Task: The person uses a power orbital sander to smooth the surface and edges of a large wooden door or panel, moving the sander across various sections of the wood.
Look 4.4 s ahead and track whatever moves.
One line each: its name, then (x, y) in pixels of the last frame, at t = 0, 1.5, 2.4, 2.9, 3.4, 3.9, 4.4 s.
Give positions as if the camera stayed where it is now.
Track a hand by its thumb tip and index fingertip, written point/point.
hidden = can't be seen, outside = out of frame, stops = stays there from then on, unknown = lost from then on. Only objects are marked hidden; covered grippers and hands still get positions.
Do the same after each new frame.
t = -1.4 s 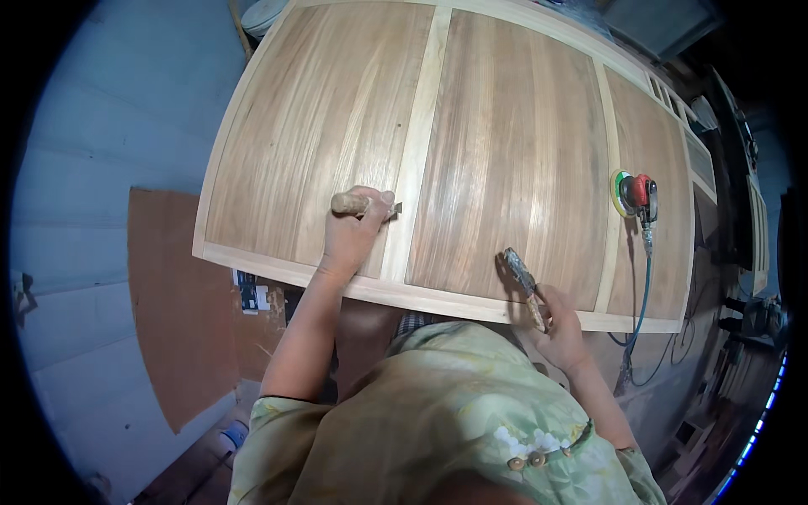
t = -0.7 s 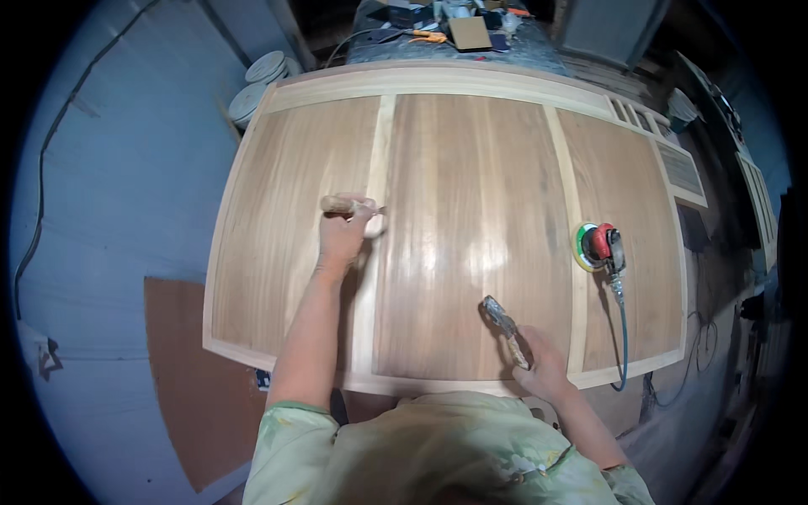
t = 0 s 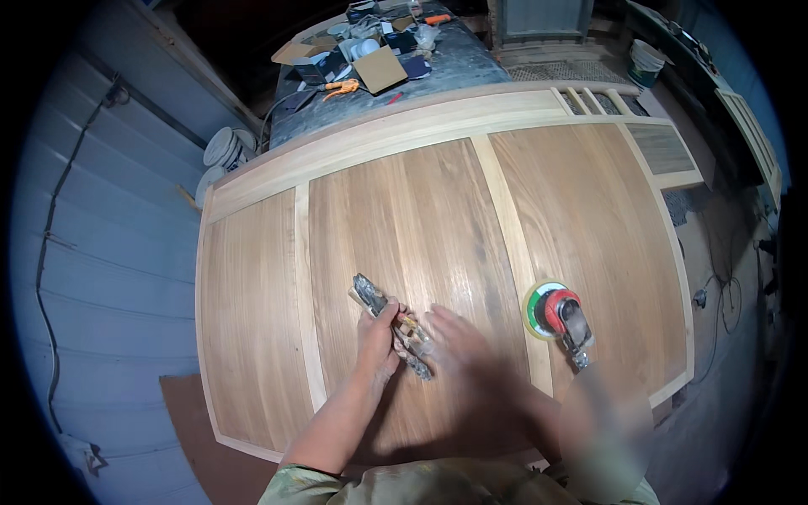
red and green orbital sander with air hose: (555, 312) (555, 315) (559, 316) (559, 306) (428, 401) (380, 437) (356, 412)
left hand: (395, 297)/(393, 299) (357, 374)/(345, 351) (365, 380)/(353, 357) (338, 388)/(329, 368) (343, 388)/(336, 368) (335, 391)/(330, 372) (334, 386)/(333, 367)
right hand: (431, 350)/(434, 318) (551, 348)/(571, 316) (543, 407)/(560, 387) (560, 305)/(571, 259) (445, 407)/(435, 381) (398, 433)/(385, 406) (373, 417)/(361, 393)

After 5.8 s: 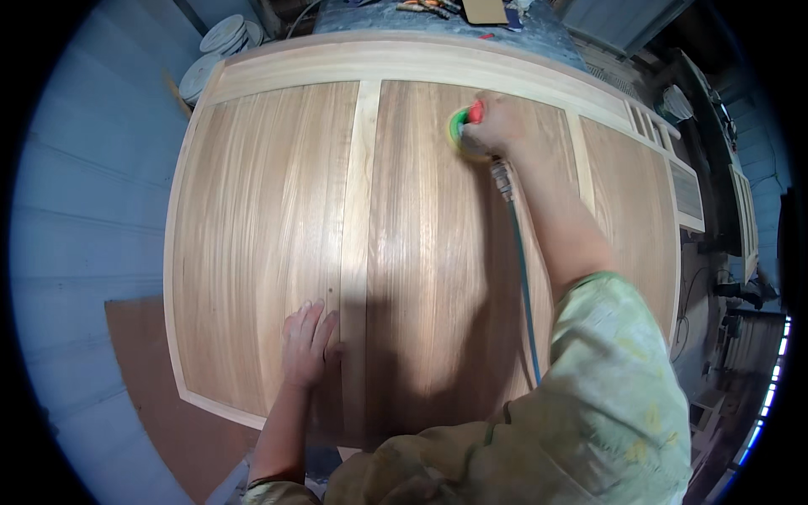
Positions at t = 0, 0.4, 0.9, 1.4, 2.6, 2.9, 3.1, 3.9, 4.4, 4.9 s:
red and green orbital sander with air hose: (473, 128) (429, 315) (489, 343) (458, 327) (404, 440) (461, 434) (361, 449) (387, 421) (425, 422) (468, 415)
left hand: (337, 345)/(331, 316) (339, 340)/(329, 312) (339, 336)/(331, 307) (339, 333)/(331, 305) (345, 333)/(335, 302) (347, 342)/(337, 311) (327, 351)/(320, 322) (316, 357)/(309, 333) (315, 359)/(310, 335) (294, 359)/(281, 336)
right hand: (469, 129)/(480, 105) (434, 336)/(420, 297) (495, 345)/(495, 305) (462, 335)/(454, 298) (415, 442)/(417, 417) (458, 427)/(483, 404) (369, 454)/(364, 432) (402, 416)/(390, 400) (440, 415)/(437, 396) (471, 413)/(476, 394)

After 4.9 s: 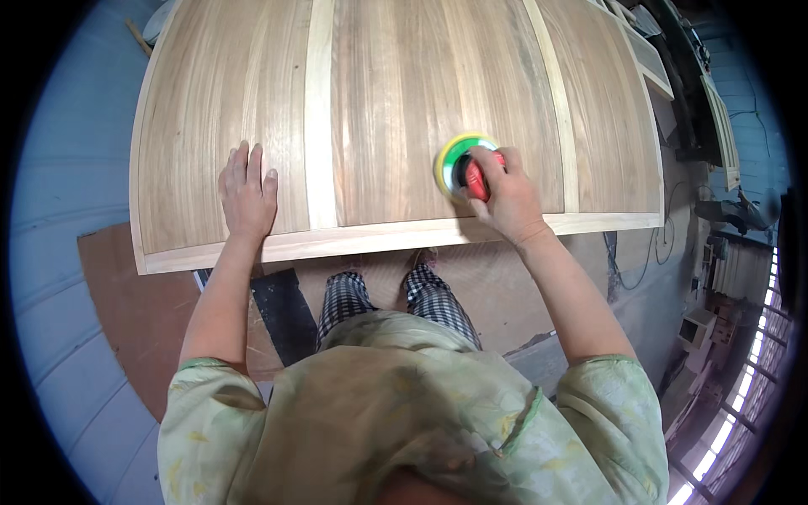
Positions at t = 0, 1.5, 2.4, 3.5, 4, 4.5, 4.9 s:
red and green orbital sander with air hose: (471, 170) (436, 165) (333, 244) (307, 95) outside outside outside
left hand: (271, 174)/(257, 149) (274, 182)/(250, 162) (253, 174)/(243, 147) (241, 100)/(234, 80) (248, 101)/(242, 79) stops
right hand: (474, 196)/(474, 156) (442, 178)/(439, 132) (349, 256)/(325, 217) (308, 109)/(308, 79) outside outside outside

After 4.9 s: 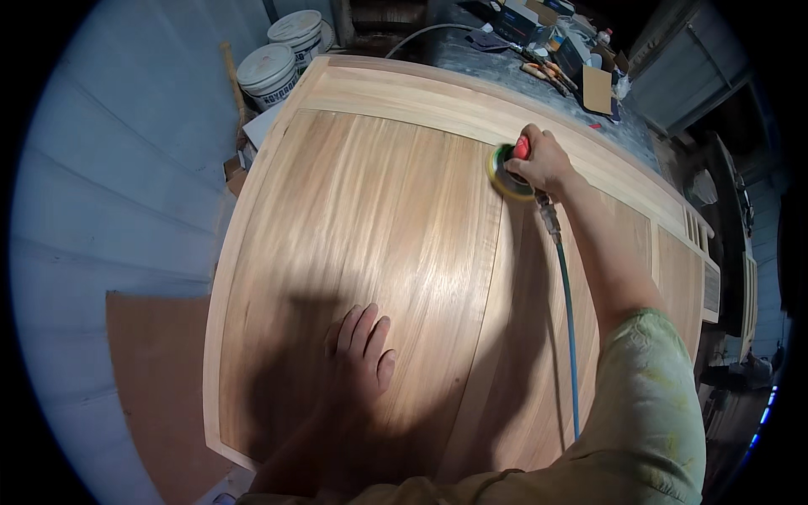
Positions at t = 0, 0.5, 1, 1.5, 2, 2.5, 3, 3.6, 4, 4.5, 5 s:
red and green orbital sander with air hose: (516, 165) (504, 181) (484, 299) (516, 264) (493, 330) (503, 175) (457, 444) (480, 429) (417, 477) (393, 474) (368, 470)
left hand: (389, 355)/(381, 325) (383, 355)/(379, 325) (382, 349)/(374, 319) (387, 340)/(381, 311) (386, 336)/(377, 307) (379, 350)/(373, 321) (388, 338)/(379, 308) (375, 416)/(370, 391) (350, 470)/(343, 449) outside/(350, 504) (286, 477)/(285, 471)
right hand: (507, 170)/(519, 147) (506, 188)/(517, 162) (488, 303)/(494, 261) (499, 285)/(514, 257) (489, 351)/(501, 321) (498, 185)/(512, 156) (458, 451)/(457, 419) (469, 449)/(484, 428) (421, 483)/(413, 472) (399, 478)/(393, 468) (373, 476)/(368, 464)

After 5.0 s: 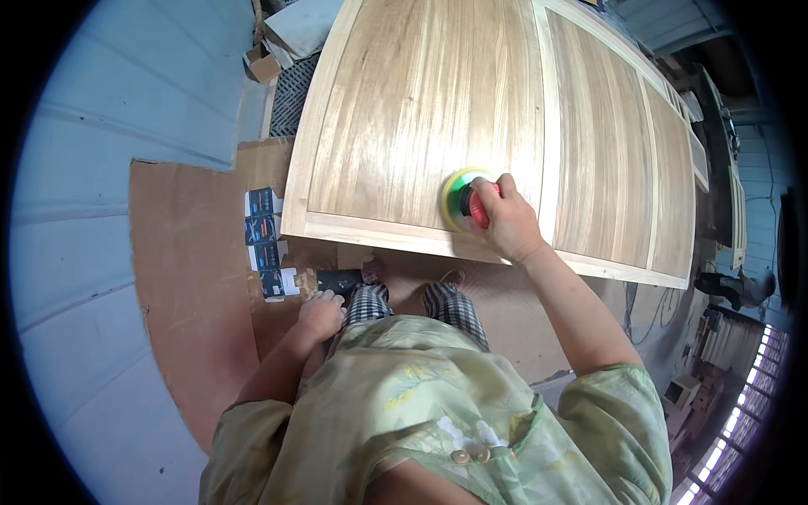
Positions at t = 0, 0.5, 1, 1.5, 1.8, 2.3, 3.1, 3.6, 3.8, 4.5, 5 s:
red and green orbital sander with air hose: (472, 202) (428, 194) (394, 187) (347, 172) (343, 214) (346, 196) (344, 246) (354, 197) (357, 154) (354, 118) (440, 135)
left hand: (342, 309)/(339, 305) (324, 311)/(321, 305) (304, 307)/(301, 304) (278, 288)/(278, 286) (276, 293)/(278, 292) (286, 274)/(286, 272) (284, 274)/(284, 274) (289, 266)/(289, 262) (294, 202)/(298, 195) (300, 184)/(300, 179) (365, 182)/(359, 122)
right hand: (474, 217)/(475, 186) (431, 208)/(427, 176) (398, 207)/(393, 171) (350, 189)/(345, 152) (355, 233)/(337, 198) (351, 215)/(341, 182) (351, 265)/(335, 243) (363, 215)/(350, 184) (358, 175)/(354, 135) (353, 138)/(353, 104) (445, 112)/(460, 112)

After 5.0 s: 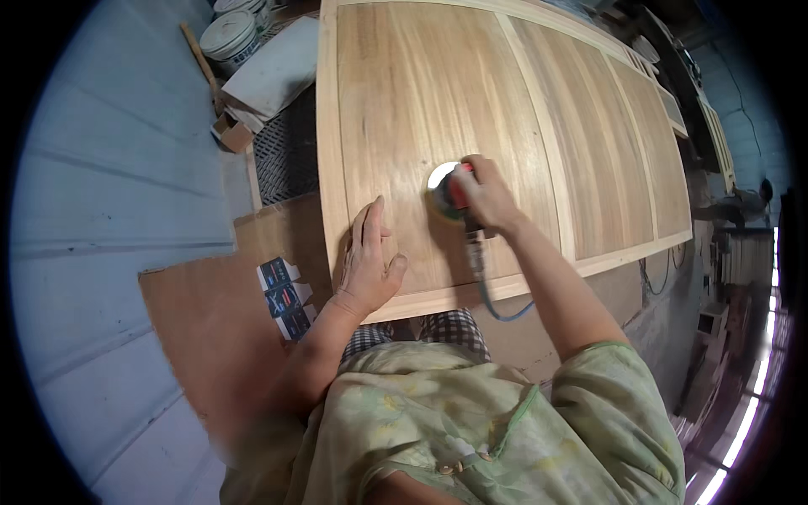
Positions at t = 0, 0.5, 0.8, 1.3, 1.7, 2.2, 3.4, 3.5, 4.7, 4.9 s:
red and green orbital sander with air hose: (454, 189) (460, 210) (525, 186) (452, 198) (373, 207) (429, 153) (497, 78) (485, 67) (433, 115) (477, 200)
left hand: (403, 258)/(379, 201) (457, 224)/(449, 178) (530, 199)/(522, 164) (458, 206)/(437, 171) (391, 223)/(368, 186) (434, 169)/(420, 135) (504, 108)/(502, 85) (490, 71)/(478, 52) (437, 124)/(421, 92) (472, 219)/(472, 180)
right hand: (456, 169)/(464, 159) (433, 325)/(418, 321) (523, 308)/(517, 317) (572, 241)/(587, 223) (572, 231)/(586, 215) (563, 217)/(576, 200) (554, 187)/(567, 169) (553, 190)/(566, 171) (554, 185)/(565, 168) (560, 186)/(570, 170)

